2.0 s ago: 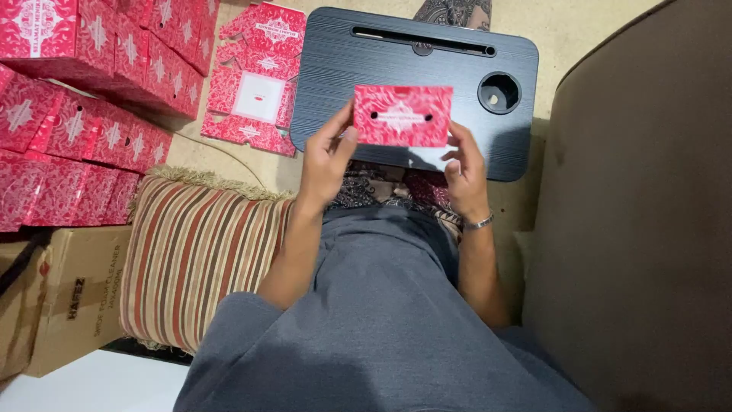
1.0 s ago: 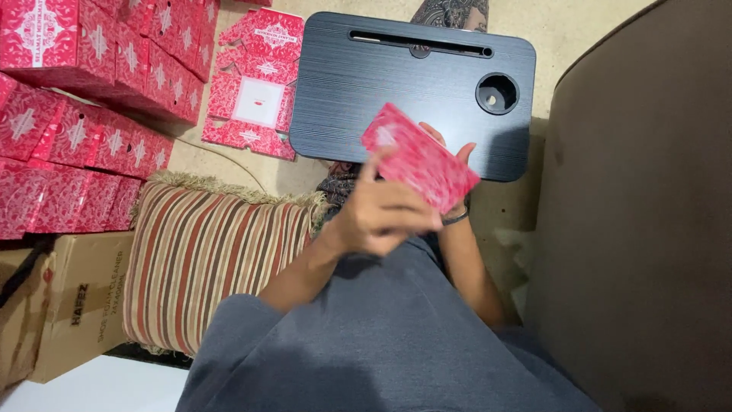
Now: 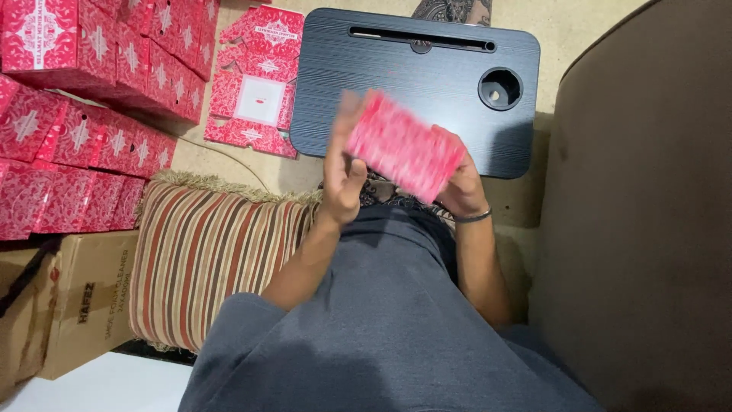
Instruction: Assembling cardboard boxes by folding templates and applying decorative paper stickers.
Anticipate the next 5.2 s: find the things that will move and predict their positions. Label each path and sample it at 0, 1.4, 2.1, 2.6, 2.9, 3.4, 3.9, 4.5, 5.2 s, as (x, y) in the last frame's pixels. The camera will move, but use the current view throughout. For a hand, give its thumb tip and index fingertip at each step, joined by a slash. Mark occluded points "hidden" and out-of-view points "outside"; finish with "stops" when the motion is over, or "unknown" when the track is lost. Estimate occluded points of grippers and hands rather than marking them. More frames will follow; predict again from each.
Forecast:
assembled pink patterned box: (405, 147) outside outside outside outside stops
flat pink and grey box template: (256, 84) (256, 84) (256, 84) (256, 84) (256, 84) (256, 84) (256, 84) (256, 80) outside
left hand: (362, 163)/(356, 98) outside outside outside (308, 40)/(267, 6) (301, 77)/(283, 69) (290, 91)/(287, 68) (285, 94)/(284, 100) (174, 14)/(194, 29)
right hand: (446, 170)/(438, 129) (421, 103)/(421, 77) (412, 103)/(404, 91) (410, 94)/(400, 84) (412, 99)/(402, 88) (407, 101)/(398, 89) (400, 100)/(394, 87) (400, 104)/(392, 89) (404, 108)/(394, 94)

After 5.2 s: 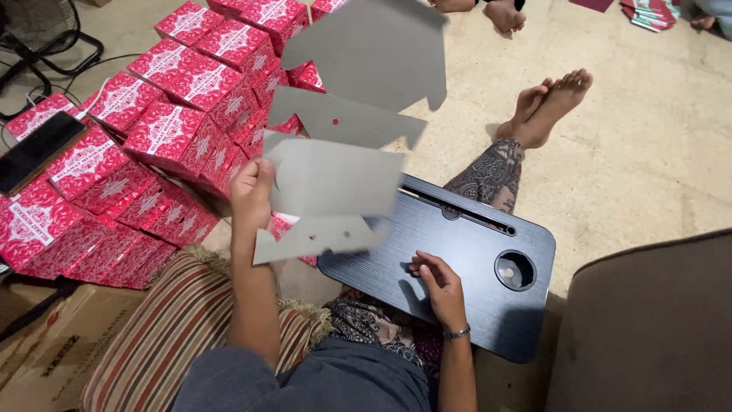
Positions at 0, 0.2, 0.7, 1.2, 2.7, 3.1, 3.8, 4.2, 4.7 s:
flat pink and grey box template: (345, 137) (389, 198) (423, 277) (447, 263) (436, 270) (430, 289) (427, 304) (426, 303) (423, 300)
left hand: (266, 161)/(276, 173) (310, 181)/(319, 193) (371, 263)/(362, 277) (427, 238)/(441, 208) (439, 261)/(431, 251) (433, 269)/(438, 239) (424, 273)/(430, 239) (423, 263)/(426, 236) (422, 261)/(423, 235)
right hand: (422, 267)/(416, 252) (454, 262)/(440, 243) (513, 299)/(519, 276) (390, 308)/(399, 275) (400, 276)/(408, 264) (394, 316)/(389, 294) (396, 249)/(418, 233) (404, 254)/(424, 240) (431, 253)/(431, 243)

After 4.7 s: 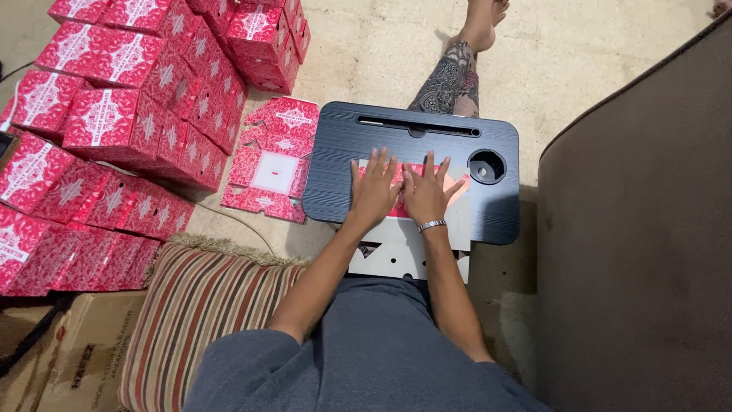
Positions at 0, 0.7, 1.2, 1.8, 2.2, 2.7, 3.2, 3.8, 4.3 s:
flat pink and grey box template: (409, 217) (408, 219) (411, 219) (412, 220) (412, 219) (414, 214) (407, 190) (407, 184) (412, 190)
left hand: (400, 183)/(395, 159) (406, 182)/(391, 161) (403, 181)/(392, 161) (399, 184)/(392, 162) (399, 185)/(393, 162) (398, 183)/(390, 161) (402, 197)/(393, 164) (391, 179)/(393, 171) (398, 197)/(396, 203)
right hand: (406, 173)/(405, 166) (427, 180)/(437, 165) (423, 182)/(438, 163) (423, 186)/(434, 166) (406, 190)/(404, 168) (424, 199)/(428, 185) (388, 240)/(393, 206) (391, 247)/(387, 203) (388, 236)/(393, 217)

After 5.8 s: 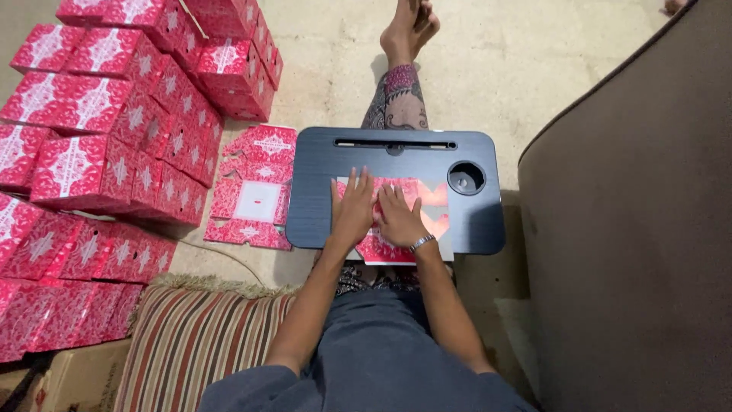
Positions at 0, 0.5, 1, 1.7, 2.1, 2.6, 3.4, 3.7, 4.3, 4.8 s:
left hand: (376, 198)/(373, 176) (370, 196)/(370, 175) (371, 191)/(368, 175) (371, 191)/(368, 176) (368, 195)/(368, 176) (370, 192)/(365, 175) (368, 197)/(365, 174) (369, 193)/(365, 176) (333, 208)/(356, 181) (343, 192)/(352, 181)
right hand: (372, 213)/(378, 190) (373, 196)/(381, 177) (392, 189)/(400, 171) (391, 187)/(405, 171) (362, 193)/(373, 176) (390, 190)/(400, 173) (361, 191)/(366, 176) (381, 193)/(385, 178) (436, 216)/(434, 184) (439, 194)/(443, 184)

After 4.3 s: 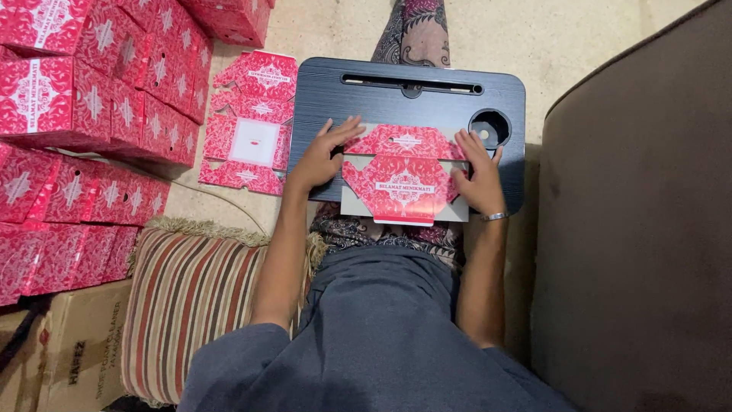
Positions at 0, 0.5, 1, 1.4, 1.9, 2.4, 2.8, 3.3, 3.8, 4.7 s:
flat pink and grey box template: (405, 173) (410, 169) (410, 147) (413, 130) (419, 129) (422, 121) (419, 120) (412, 115) stops
small black creasing tool: hidden (489, 148) (490, 120) (485, 115) (485, 121) (484, 123) (483, 123) (475, 144) (410, 188) (448, 192)
left hand: (339, 158)/(367, 128) (351, 140)/(362, 128) (353, 93)/(352, 78) (355, 99)/(341, 61) (397, 224)/(423, 184) (403, 182)/(408, 178) (401, 175)/(408, 143) (398, 172)/(410, 154) (398, 172)/(410, 151) (384, 168)/(394, 158)
right hand: (452, 172)/(454, 135) (459, 148)/(465, 136) (472, 111)/(474, 112) (470, 113)/(476, 106) (474, 117)/(478, 106) (490, 107)/(483, 115) (491, 108)/(482, 116) (463, 135)/(466, 135) (403, 179)/(408, 182) (442, 182)/(445, 186)

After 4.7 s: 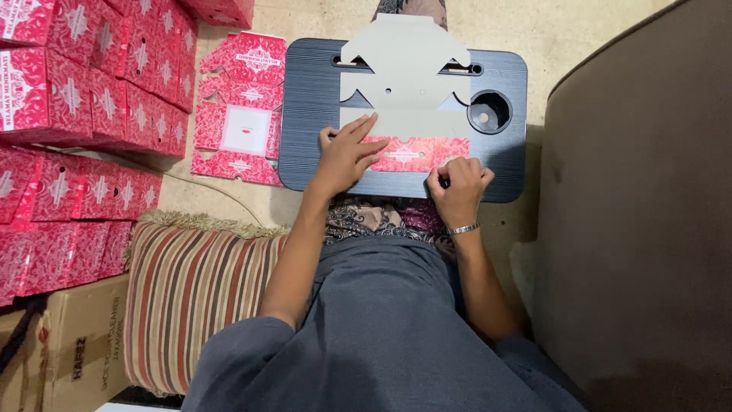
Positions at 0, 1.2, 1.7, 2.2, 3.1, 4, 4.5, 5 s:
flat pink and grey box template: (405, 98) (404, 98) (403, 97) (403, 97) (390, 90) (401, 92) (397, 91) (394, 91)
small black creasing tool: (444, 181) (377, 177) (395, 177) (435, 177) stops
left hand: (377, 157)/(387, 147) (375, 156)/(386, 147) (378, 156)/(388, 147) (377, 156)/(388, 147) (374, 148)/(362, 141) (383, 169)/(380, 158) (392, 151)/(385, 136) (416, 148)/(414, 120)
right hand: (437, 170)/(441, 175) (370, 171)/(375, 174) (385, 169)/(390, 172) (426, 167)/(431, 171) (425, 161)/(432, 173) (429, 160)/(436, 172) (409, 171)/(418, 155) (424, 163)/(425, 175)

